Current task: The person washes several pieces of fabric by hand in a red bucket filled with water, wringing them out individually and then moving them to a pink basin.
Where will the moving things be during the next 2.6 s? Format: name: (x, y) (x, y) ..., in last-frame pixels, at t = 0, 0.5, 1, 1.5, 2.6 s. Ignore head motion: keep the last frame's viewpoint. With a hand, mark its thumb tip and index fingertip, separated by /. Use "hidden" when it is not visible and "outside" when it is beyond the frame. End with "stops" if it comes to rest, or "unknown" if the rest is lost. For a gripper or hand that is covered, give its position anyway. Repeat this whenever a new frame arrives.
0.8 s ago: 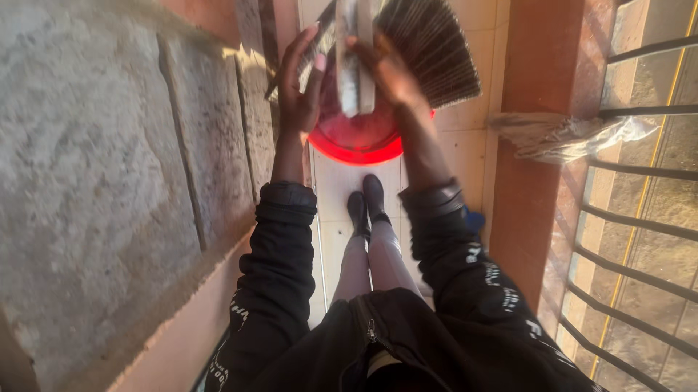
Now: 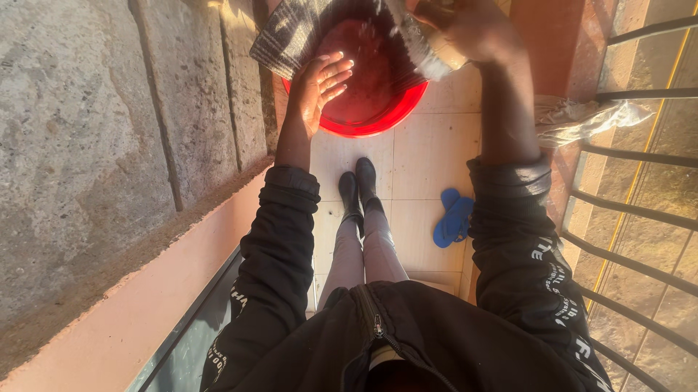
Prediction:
scrub brush with white bristles: (428, 46) (382, 73) hidden hidden (364, 57)
left hand: (324, 60)/(340, 55) (308, 53)/(342, 52) (316, 64)/(339, 62) (313, 64)/(333, 61) (329, 73)/(333, 65)
right hand: (418, 11)/(423, 11) (389, 53)/(378, 56) (364, 78)/(361, 65) (381, 68)/(373, 51) (394, 71)/(381, 61)

